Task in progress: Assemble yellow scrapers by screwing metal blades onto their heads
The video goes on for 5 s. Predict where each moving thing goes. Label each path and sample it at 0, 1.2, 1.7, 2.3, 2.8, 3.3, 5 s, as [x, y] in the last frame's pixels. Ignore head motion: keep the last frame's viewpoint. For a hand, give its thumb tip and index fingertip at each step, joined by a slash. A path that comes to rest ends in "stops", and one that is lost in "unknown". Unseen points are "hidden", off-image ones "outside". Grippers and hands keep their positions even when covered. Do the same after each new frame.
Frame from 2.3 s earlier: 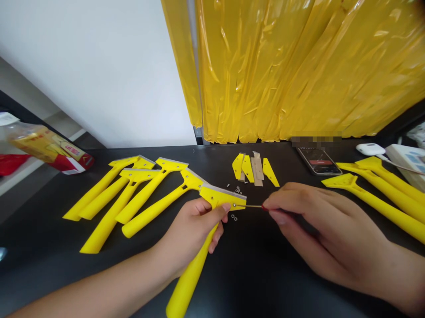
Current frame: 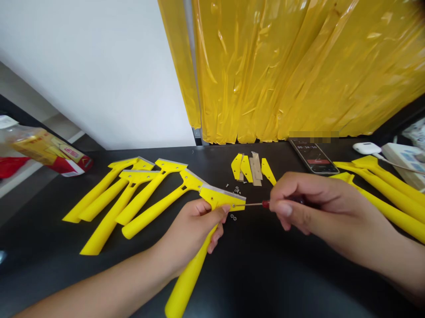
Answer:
yellow scraper with blade: [201, 250] [199, 246] [196, 237] [188, 220] [187, 222] [186, 223] [193, 208]
small red-handled screwdriver: [268, 204] [262, 211] [258, 201] [249, 197] [253, 193] [323, 138] [310, 148]
left hand: [231, 204]/[222, 224] [228, 200]/[218, 218] [225, 198]/[212, 221] [216, 191]/[202, 213] [217, 194]/[208, 205] [216, 190]/[209, 184] [206, 196]/[203, 195]
right hand: [273, 209]/[276, 214] [276, 218]/[272, 221] [268, 209]/[272, 214] [252, 198]/[254, 215] [253, 197]/[255, 205] [301, 133]/[301, 152] [290, 150]/[293, 154]

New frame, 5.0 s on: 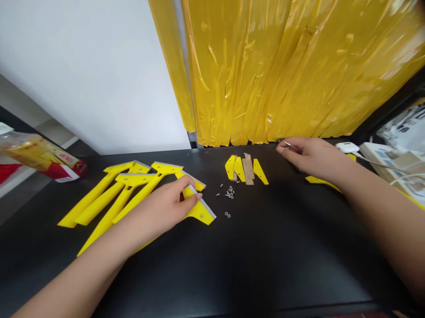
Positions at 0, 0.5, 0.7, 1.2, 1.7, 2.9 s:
yellow scraper with blade: [189, 207] [193, 213] [194, 214] [156, 235] stops
small red-handled screwdriver: [296, 148] [333, 179] [347, 190] [349, 177] [281, 179] [273, 183]
yellow scraper handle: [320, 181] [341, 191] [346, 194] [318, 232] [213, 252] [209, 236]
yellow clamp plate: [260, 171] [260, 171] [260, 171] [260, 171] [260, 171] [268, 166]
brown paper-wrapped blade: [248, 170] [248, 170] [248, 170] [248, 170] [248, 170] [266, 176]
left hand: [201, 195]/[198, 195] [205, 200]/[198, 198] [204, 200]/[197, 199] [223, 208]/[226, 181] [211, 190]/[233, 203] [225, 203]/[229, 229]

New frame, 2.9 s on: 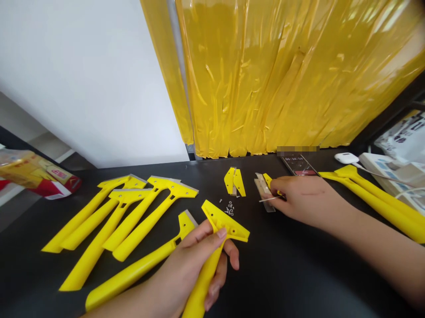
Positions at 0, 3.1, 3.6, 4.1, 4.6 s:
small red-handled screwdriver: [275, 198] hidden [263, 209] [269, 193] [269, 198]
yellow scraper handle: [208, 267] [207, 289] [204, 283] [216, 313] [203, 279]
silver metal blade: [263, 193] hidden [254, 209] [250, 197] [247, 222]
yellow clamp plate: [269, 181] [276, 189] stops
brown paper-wrapped blade: [267, 191] [248, 188] stops
left hand: [225, 224]/[230, 254] [238, 240]/[237, 259] [235, 232]/[236, 244] [258, 294]/[257, 316] [235, 235]/[237, 248]

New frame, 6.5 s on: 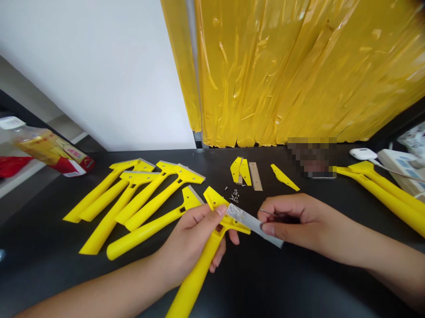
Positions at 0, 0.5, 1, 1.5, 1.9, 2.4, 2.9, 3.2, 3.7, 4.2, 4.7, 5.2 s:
small red-handled screwdriver: [276, 216] [277, 213] [287, 214] [285, 213] [287, 222] [286, 239] [292, 218] [291, 213] [276, 205] [275, 202] [269, 201] [267, 202]
yellow scraper handle: [200, 264] [200, 265] [215, 259] [216, 263] [216, 268] [210, 266] [202, 264] [200, 266] [207, 252] [212, 257] [214, 259] [216, 262]
silver metal blade: [254, 225] [252, 216] [268, 221] [269, 224] [262, 215] [262, 223] [272, 227] [282, 233] [261, 218] [257, 210] [253, 209] [249, 208]
left hand: [227, 203]/[234, 233] [234, 217]/[240, 240] [227, 210]/[231, 216] [238, 222]/[239, 217] [239, 231]/[239, 229] [241, 233]/[239, 243] [243, 233]/[244, 241] [242, 235]/[241, 244] [233, 212]/[235, 226] [235, 214]/[239, 226] [236, 217]/[241, 229] [241, 222]/[245, 233]
right hand: [259, 227]/[269, 237] [258, 220]/[266, 228] [269, 227]/[289, 233] [269, 226]/[288, 230] [276, 229]/[295, 237] [287, 243]/[301, 254] [288, 237]/[301, 239] [289, 237]/[301, 237] [261, 218]/[276, 225] [258, 209]/[271, 218] [254, 211]/[266, 219] [254, 211]/[262, 221]

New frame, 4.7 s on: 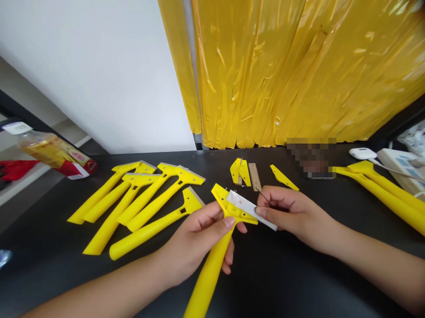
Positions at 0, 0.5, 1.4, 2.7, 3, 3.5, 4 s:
small red-handled screwdriver: [268, 201] [265, 202] [263, 217] [298, 178] [291, 171] [293, 173] [291, 176]
yellow scraper handle: [214, 258] [216, 262] [214, 271] [204, 261] stops
silver metal blade: [252, 209] [248, 208] [243, 216] [235, 214] stops
left hand: [235, 216]/[240, 229] [239, 222]/[244, 233] [241, 221]/[241, 238] [232, 212]/[230, 234] stops
right hand: [253, 211]/[264, 219] [253, 211]/[261, 221] [247, 221]/[261, 233] [288, 181]/[292, 182] [278, 179]/[289, 180] [282, 185]/[290, 184] [274, 182]/[290, 190]

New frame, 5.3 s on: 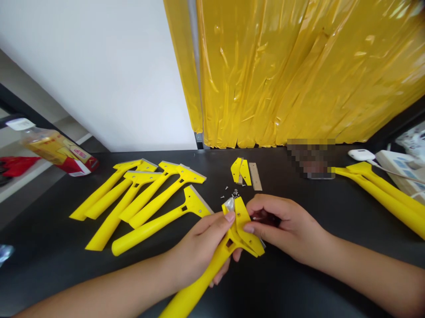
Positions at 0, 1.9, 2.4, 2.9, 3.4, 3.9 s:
small red-handled screwdriver: [261, 217] hidden hidden [289, 251] [271, 206] [258, 223]
yellow scraper handle: [212, 267] [200, 259] [198, 253] [190, 211] [204, 234] [225, 285]
silver metal blade: [230, 205] [233, 201] [230, 198] [216, 192] [263, 264] [284, 261]
yellow clamp plate: [248, 227] [228, 209] [225, 204] [207, 202] [252, 264] [270, 263]
left hand: [233, 209]/[242, 241] [233, 208]/[228, 226] [228, 204]/[223, 227] [215, 214]/[215, 230] [231, 251]/[255, 234] [266, 258]/[272, 292]

